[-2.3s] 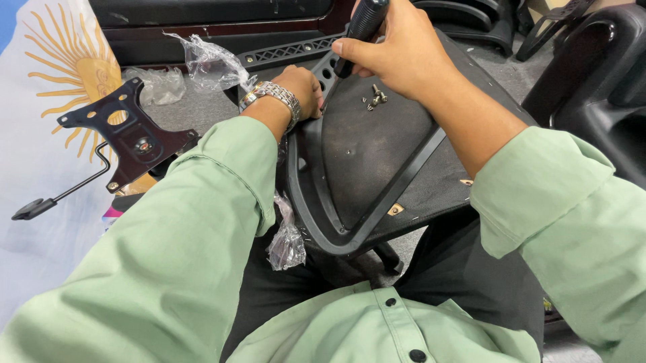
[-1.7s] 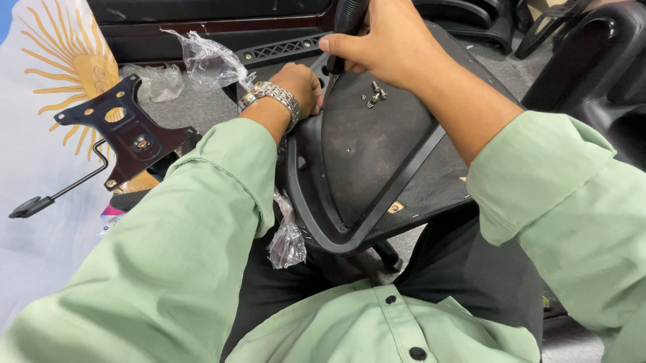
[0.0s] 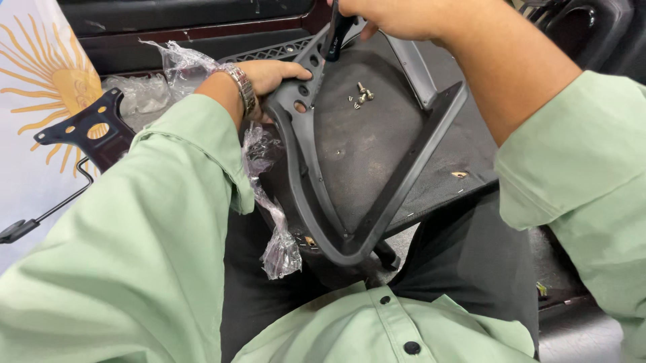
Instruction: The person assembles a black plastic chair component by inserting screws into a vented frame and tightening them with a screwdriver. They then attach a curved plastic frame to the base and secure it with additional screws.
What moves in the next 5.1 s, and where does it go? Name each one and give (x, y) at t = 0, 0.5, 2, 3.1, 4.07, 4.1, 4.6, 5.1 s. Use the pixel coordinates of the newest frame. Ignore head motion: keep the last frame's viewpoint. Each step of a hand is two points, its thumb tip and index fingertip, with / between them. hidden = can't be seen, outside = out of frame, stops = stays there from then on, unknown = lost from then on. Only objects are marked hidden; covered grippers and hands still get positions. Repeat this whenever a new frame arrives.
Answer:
black-handled screwdriver: (335, 38) (313, 38) outside outside (291, 21) (296, 29) (296, 18) (292, 22)
curved black plastic armrest frame with holes: (302, 129) (299, 135) (301, 139) stops
left hand: (306, 74)/(306, 89) (304, 89)/(303, 99) (304, 93)/(306, 103) stops
right hand: (341, 2)/(341, 8) (304, 10)/(303, 8) (341, 47)/(316, 21) (306, 42)/(305, 37) (318, 45)/(324, 35) (323, 43)/(333, 38) (326, 53)/(341, 40) (320, 54)/(329, 32)

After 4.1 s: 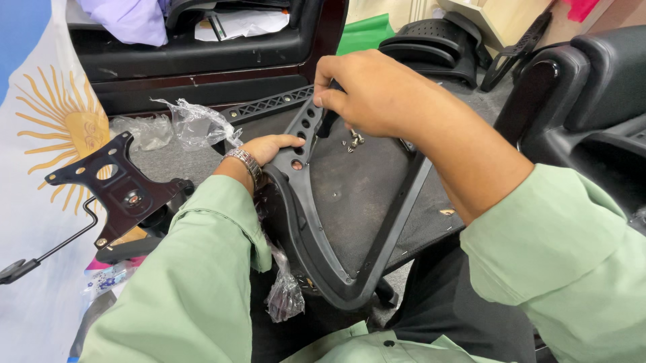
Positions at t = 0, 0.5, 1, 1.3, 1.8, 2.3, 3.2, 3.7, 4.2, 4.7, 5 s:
black-handled screwdriver: (325, 125) (329, 123) (326, 124) (327, 123) (370, 96) (336, 164) (316, 161) stops
curved black plastic armrest frame with holes: (300, 183) (299, 182) (299, 182) (299, 181) (300, 180) (300, 176) (302, 161) (296, 156) stops
small metal screw: hidden hidden hidden hidden hidden hidden (357, 129) (331, 196) (333, 172) (307, 168) (301, 188)
left hand: (302, 140)/(303, 148) (301, 140)/(303, 146) (302, 140)/(303, 148) (301, 137)/(303, 146) (301, 135)/(303, 145) (289, 120)/(300, 135) (256, 108)/(281, 123) (269, 113)/(277, 114) (292, 132)/(310, 174) (294, 138)/(308, 178) (291, 139)/(305, 176)
right hand: (326, 102)/(334, 97) (329, 110)/(341, 99) (324, 111)/(331, 93) (329, 112)/(312, 82) (367, 77)/(377, 75) (341, 185)/(350, 163) (354, 119)/(358, 117) (331, 191)/(337, 186) (331, 168)/(337, 168) (308, 167)/(314, 170) (302, 186)/(309, 190)

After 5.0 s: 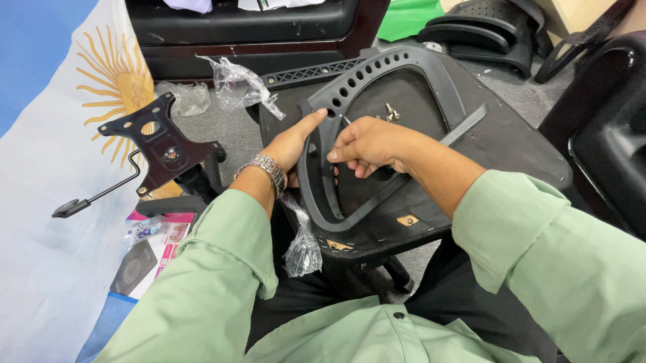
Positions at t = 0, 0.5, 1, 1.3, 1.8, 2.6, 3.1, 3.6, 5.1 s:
black-handled screwdriver: (346, 121) (346, 121) (346, 121) (346, 121) (346, 121) (346, 121) (371, 135) (369, 150) (377, 141)
right hand: (330, 157)/(336, 162) (329, 168)/(338, 167) (327, 167)/(340, 177) (326, 168)/(342, 173) (330, 164)/(337, 173) (332, 161)/(338, 174) (380, 157)/(388, 136) (371, 165)/(386, 142) (388, 131)/(383, 115)

